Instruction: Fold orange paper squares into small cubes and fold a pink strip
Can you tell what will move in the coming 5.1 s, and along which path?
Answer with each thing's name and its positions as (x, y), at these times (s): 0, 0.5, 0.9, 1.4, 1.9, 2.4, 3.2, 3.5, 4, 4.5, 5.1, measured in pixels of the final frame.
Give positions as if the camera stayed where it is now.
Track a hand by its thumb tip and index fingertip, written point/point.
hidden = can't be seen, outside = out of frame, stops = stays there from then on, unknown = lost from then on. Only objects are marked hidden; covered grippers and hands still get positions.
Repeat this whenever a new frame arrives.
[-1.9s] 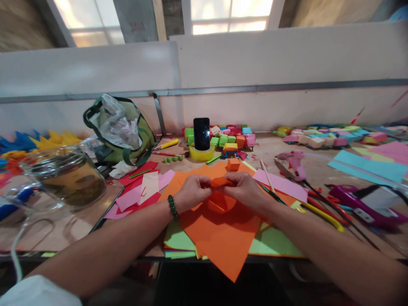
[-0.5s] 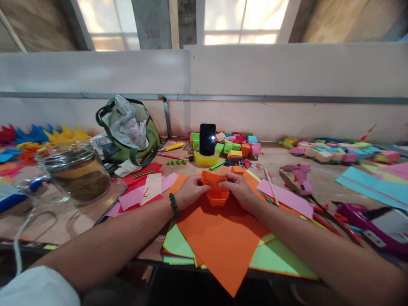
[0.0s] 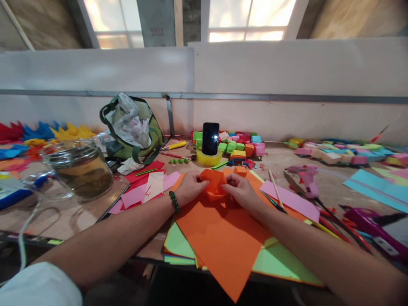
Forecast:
orange folded paper cube: (214, 184) (217, 187) (215, 186) (213, 184) (214, 188) (212, 189) (213, 186) (215, 190) (215, 191) (216, 188) (216, 194)
right hand: (221, 186)/(223, 184) (219, 188)/(218, 184) (217, 186)/(218, 187) (220, 181)/(223, 182) (216, 190)/(216, 189) (218, 184)/(221, 184) (220, 181)/(219, 186) (219, 187)/(218, 190) (219, 183)/(217, 179) (221, 185)/(220, 187) (214, 186)/(215, 187)

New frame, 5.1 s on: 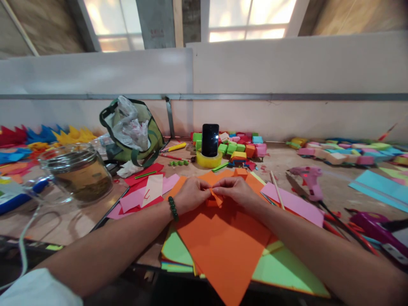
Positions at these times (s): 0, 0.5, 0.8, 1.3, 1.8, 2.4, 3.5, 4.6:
left hand: (209, 192)/(215, 196) (214, 180)/(219, 179) (219, 188)/(219, 174) (216, 206)/(223, 175) (215, 205)/(224, 177) (211, 200)/(221, 179) (210, 199)/(220, 182) (210, 201)/(225, 186)
right hand: (213, 190)/(214, 190) (217, 183)/(219, 186) (219, 185)/(217, 186) (222, 191)/(219, 191) (227, 192)/(220, 189) (224, 190)/(224, 195) (220, 189)/(225, 197) (224, 189)/(227, 198)

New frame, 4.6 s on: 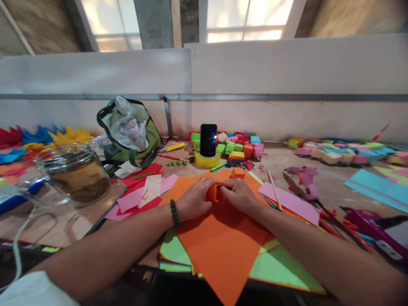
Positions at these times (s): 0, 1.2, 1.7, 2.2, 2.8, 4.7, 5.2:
orange folded paper cube: (214, 192) (215, 191) (213, 188) (213, 184) (208, 186) (251, 183) (251, 183)
pink paper strip: (289, 202) (289, 202) (289, 202) (289, 202) (289, 202) hidden (222, 223)
left hand: (209, 201)/(223, 185) (210, 198)/(223, 185) (214, 195)/(219, 180) (216, 196)/(214, 166) (210, 195)/(214, 181) (230, 223)/(237, 219) (218, 246)/(214, 228)
right hand: (222, 189)/(225, 198) (221, 188)/(225, 198) (220, 184)/(222, 191) (217, 183)/(219, 191) (211, 193)/(212, 194) unknown

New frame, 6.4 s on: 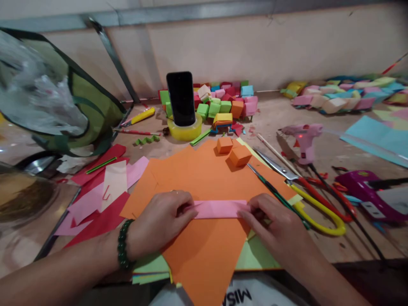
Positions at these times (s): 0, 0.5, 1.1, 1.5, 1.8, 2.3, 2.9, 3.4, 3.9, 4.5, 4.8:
pink paper strip: (220, 209) (219, 209) (219, 208) (219, 208) (220, 207) (216, 207) (215, 213) (218, 217) (221, 223) (215, 210) (212, 208)
left hand: (194, 209)/(189, 213) (190, 206)/(187, 217) (191, 204)/(186, 214) (191, 202)/(187, 213) (190, 204)/(185, 212) (191, 205)/(196, 201) (170, 228)/(185, 220) (200, 218)/(201, 209) (196, 228)/(193, 229) (195, 221)/(197, 231) (192, 220)/(192, 231)
right hand: (244, 209)/(250, 216) (244, 210)/(250, 216) (246, 210)/(250, 215) (245, 207)/(246, 209) (246, 208)/(245, 199) (244, 205)/(244, 189) (274, 226)/(248, 221) (237, 216)/(234, 194) (253, 220)/(237, 204) (240, 225)/(230, 212) (242, 211)/(237, 215)

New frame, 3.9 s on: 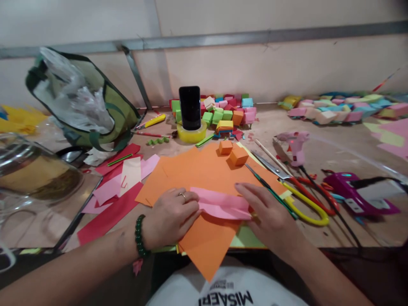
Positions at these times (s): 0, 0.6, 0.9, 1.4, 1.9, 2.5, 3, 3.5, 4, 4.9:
pink paper strip: (221, 204) (216, 198) (214, 197) (216, 198) (215, 197) (215, 197) (214, 205) (230, 191) (211, 212) (212, 206)
left hand: (199, 211)/(197, 213) (199, 206)/(200, 215) (196, 205)/(196, 216) (193, 204)/(192, 209) (192, 202)/(195, 203) (202, 213)/(214, 205) (190, 212)/(187, 217) (205, 176)/(194, 149) (217, 197)/(218, 204) (195, 215)/(199, 222)
right hand: (248, 206)/(234, 192) (237, 212)/(229, 200) (238, 200)/(235, 204) (237, 197)/(238, 195) (235, 195)/(237, 195) (228, 211)/(220, 209) (261, 203)/(246, 207) (241, 196)/(240, 177) (239, 208)/(221, 203) (231, 201)/(230, 207)

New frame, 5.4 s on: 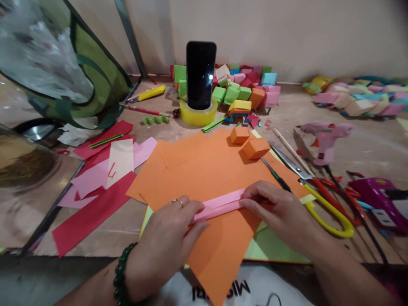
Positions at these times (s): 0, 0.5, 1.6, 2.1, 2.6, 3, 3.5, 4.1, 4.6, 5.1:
pink paper strip: (219, 206) (220, 206) (217, 207) (219, 207) (219, 205) (216, 202) (217, 205) (251, 164) (154, 43) (193, 75)
left hand: (204, 220)/(202, 216) (198, 214)/(197, 224) (198, 219)/(215, 214) (190, 243)/(203, 231) (205, 214)/(201, 219) (199, 204)/(198, 206) (199, 204)/(203, 200) (264, 178)/(245, 184) (166, 54)/(182, 67) (198, 73)/(198, 75)
right hand: (244, 198)/(247, 204) (243, 199)/(243, 199) (244, 205)/(235, 196) (275, 208)/(252, 208) (232, 212)/(228, 213) (232, 194)/(233, 185) (234, 198)/(240, 199) (269, 147)/(267, 129) (215, 76)/(217, 78) (207, 80)/(208, 82)

